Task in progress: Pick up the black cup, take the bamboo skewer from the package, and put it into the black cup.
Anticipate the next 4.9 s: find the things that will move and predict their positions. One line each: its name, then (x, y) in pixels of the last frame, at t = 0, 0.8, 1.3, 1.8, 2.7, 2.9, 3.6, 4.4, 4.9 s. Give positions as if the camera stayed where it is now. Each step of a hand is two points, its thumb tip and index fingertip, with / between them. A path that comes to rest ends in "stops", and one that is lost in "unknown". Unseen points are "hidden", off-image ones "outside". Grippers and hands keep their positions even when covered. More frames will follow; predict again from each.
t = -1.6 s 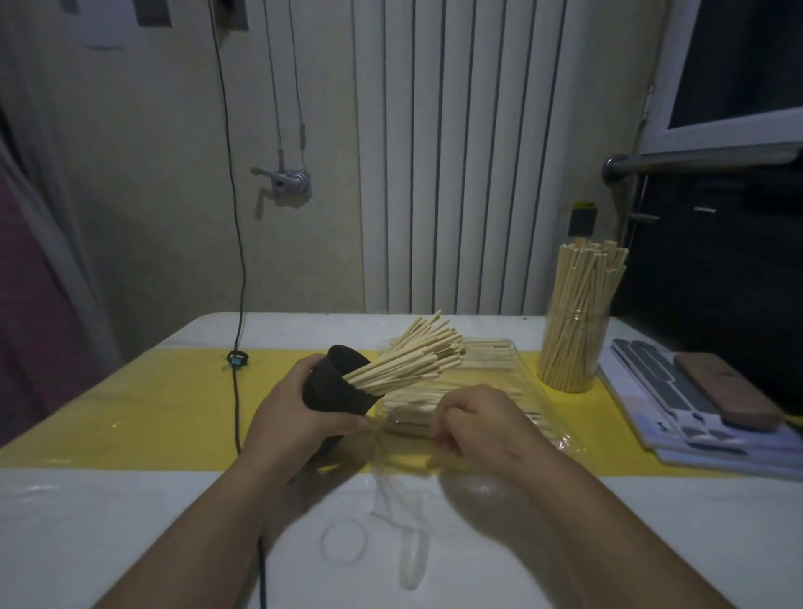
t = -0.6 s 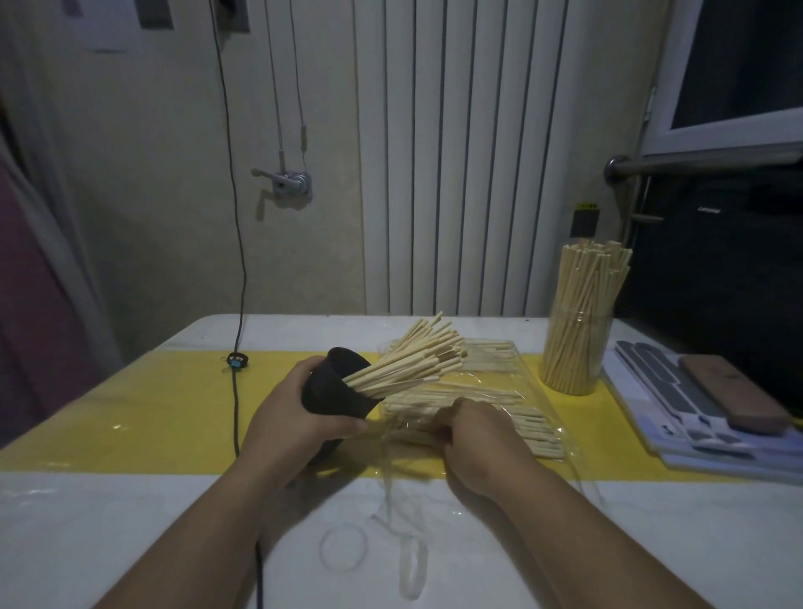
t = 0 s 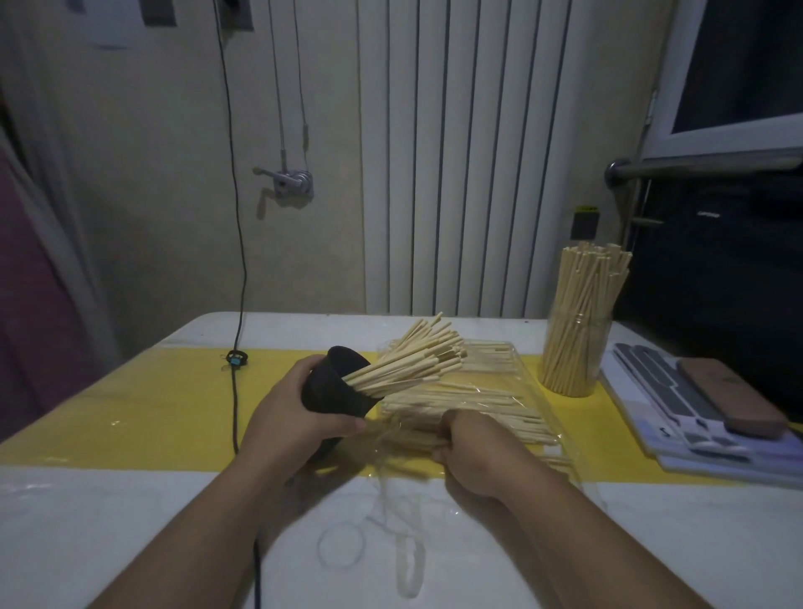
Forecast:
bunch of bamboo skewers: (474, 446) (488, 429) (493, 406) (517, 356) (473, 366) (435, 382) hidden hidden hidden
left hand: (366, 428)/(343, 362) (367, 426)/(341, 362) (362, 424)/(339, 365) (365, 427)/(340, 364) (369, 444)/(360, 365) (369, 443)/(360, 364) (370, 440)/(359, 361) (362, 425)/(339, 365) (366, 427)/(341, 363)
right hand: (430, 445)/(439, 434) (429, 416)/(449, 422) (442, 396)/(471, 404) (473, 330)/(486, 349) (441, 349)/(456, 365) (435, 348)/(465, 328) (433, 367)/(421, 345) (436, 433)/(414, 441) (438, 433)/(432, 427)

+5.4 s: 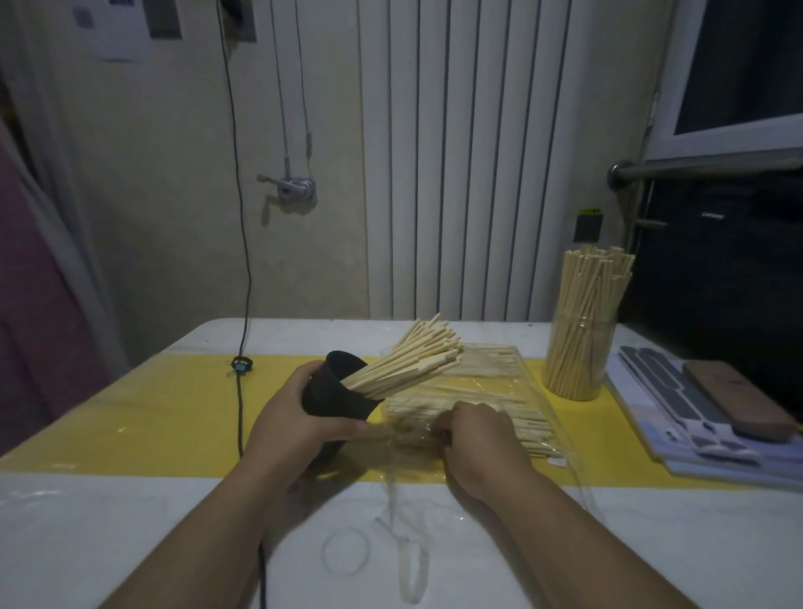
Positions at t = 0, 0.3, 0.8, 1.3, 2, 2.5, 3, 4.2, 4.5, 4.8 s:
bunch of bamboo skewers: hidden hidden hidden (465, 441) (475, 450) (473, 432) (497, 399) (461, 366) (453, 373) (422, 375)
left hand: (369, 429)/(342, 366) (370, 429)/(343, 367) (370, 431)/(342, 366) (367, 429)/(342, 367) (365, 431)/(343, 371) (366, 431)/(343, 367) (365, 428)/(341, 366) (366, 446)/(356, 374) stops
right hand: (450, 427)/(425, 418) (444, 436)/(427, 426) (442, 437)/(430, 430) (436, 450)/(427, 438) (443, 444)/(430, 433) (428, 435)/(427, 414) (443, 408)/(477, 411) (466, 332)/(462, 353) (442, 338)/(449, 353) (499, 328)/(477, 324)

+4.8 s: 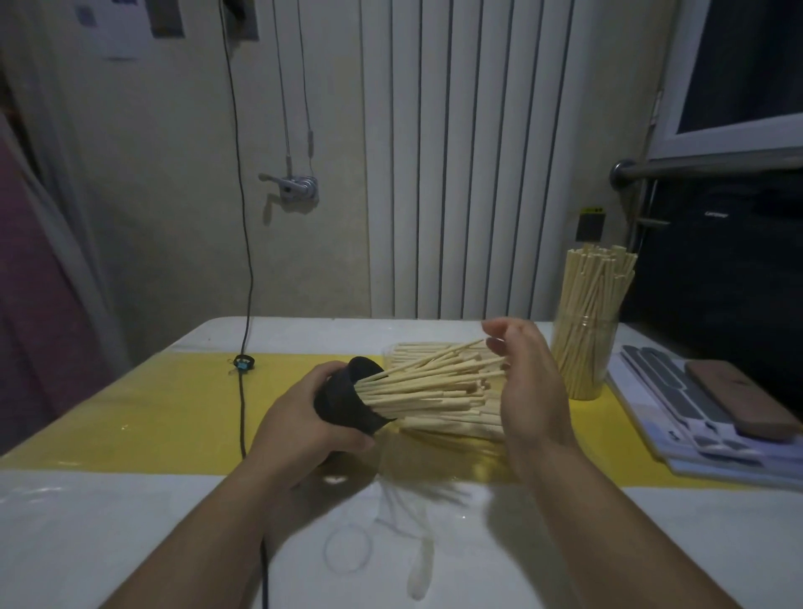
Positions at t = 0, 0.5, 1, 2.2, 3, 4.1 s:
left hand: (371, 447)/(362, 368) (369, 445)/(359, 371) (368, 437)/(347, 367) (366, 429)/(342, 367) stops
right hand: (502, 326)/(479, 322) (474, 336)/(448, 319) (480, 391)/(462, 386) (458, 434)/(435, 417) (449, 429)/(435, 416) (447, 445)/(443, 438)

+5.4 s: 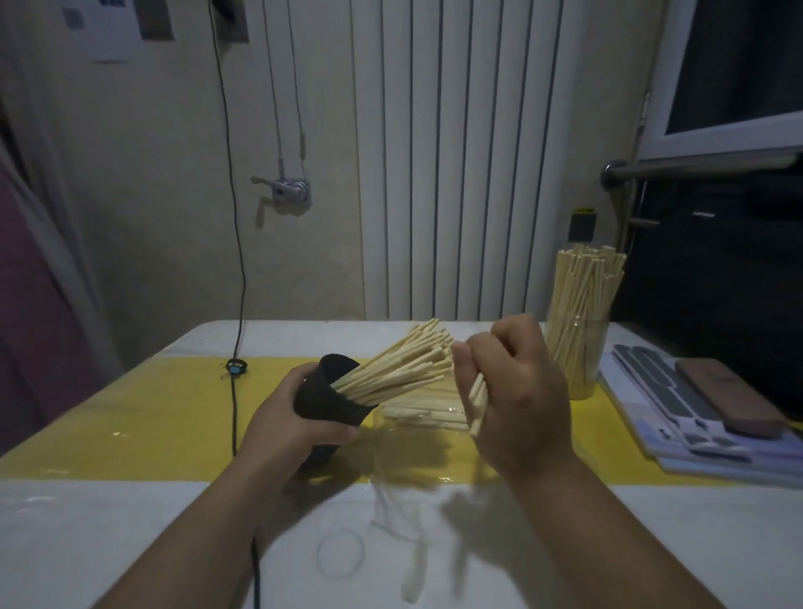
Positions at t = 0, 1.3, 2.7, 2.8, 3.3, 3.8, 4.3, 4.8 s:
bunch of bamboo skewers: (492, 383) (438, 376) hidden hidden hidden hidden hidden hidden
left hand: (356, 436)/(337, 369) (363, 455)/(355, 371) (358, 435)/(335, 371) (361, 435)/(334, 370) (359, 437)/(335, 372) (361, 436)/(335, 371) (362, 436)/(335, 371) (355, 435)/(333, 371)
right hand: (466, 332)/(474, 364) (491, 335)/(469, 339) (436, 424)/(419, 441) (431, 443)/(408, 432) (453, 434)/(436, 430) (439, 426)/(424, 421) (445, 432)/(429, 423) (449, 440)/(429, 430)

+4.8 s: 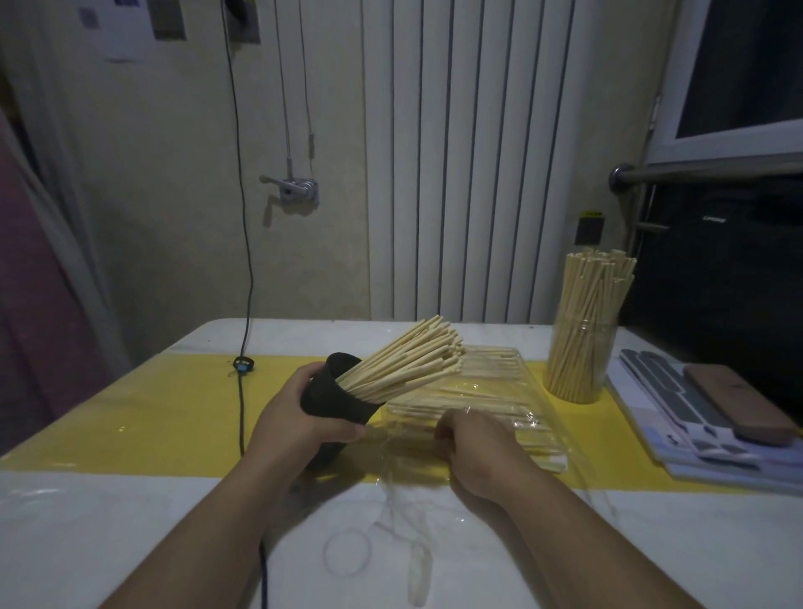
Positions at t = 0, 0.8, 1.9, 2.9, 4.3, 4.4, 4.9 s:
bunch of bamboo skewers: (469, 442) (482, 454) (494, 384) (474, 369) hidden hidden hidden
left hand: (363, 435)/(341, 371) (370, 436)/(343, 370) (363, 437)/(343, 369) (373, 455)/(366, 372) (365, 445)/(351, 373) (365, 442)/(350, 372) (363, 437)/(343, 369)
right hand: (455, 442)/(435, 432) (454, 450)/(449, 440) (457, 350)/(475, 382) (452, 334)/(452, 368) (490, 372)/(478, 373) (483, 384)/(467, 391) (439, 448)/(421, 448)

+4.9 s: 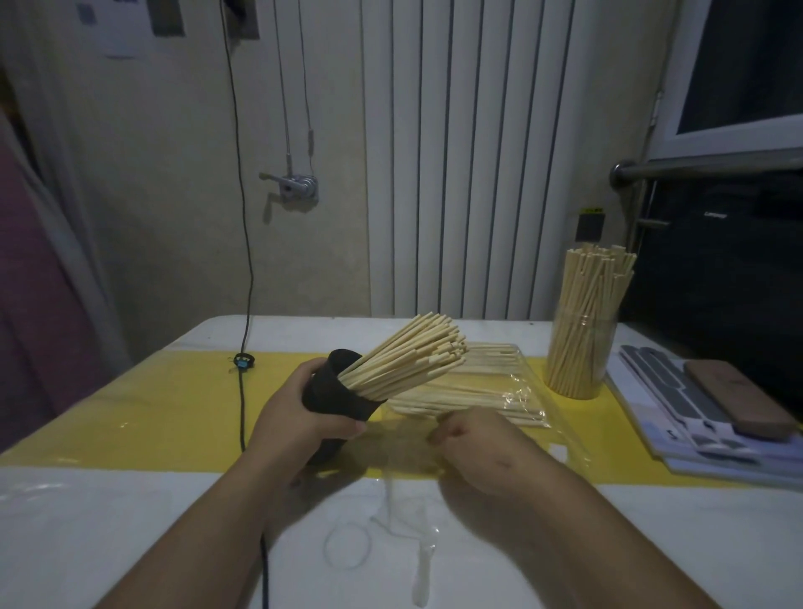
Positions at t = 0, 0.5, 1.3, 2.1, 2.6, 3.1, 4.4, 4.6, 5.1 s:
bunch of bamboo skewers: hidden hidden (472, 436) (481, 448) (489, 409) (492, 375) (476, 366) (451, 372) (413, 377)
left hand: (363, 432)/(343, 365) (364, 430)/(344, 364) (364, 431)/(344, 366) (364, 430)/(342, 363) (366, 433)/(343, 365) (363, 432)/(344, 363) (367, 449)/(361, 370) stops
right hand: (438, 443)/(421, 443) (454, 430)/(442, 404) (452, 427)/(437, 421) (451, 438)/(447, 438) (447, 417)/(480, 415) (465, 355)/(481, 374) (464, 334)/(465, 362) (460, 331)/(456, 326) (483, 337)/(453, 321)

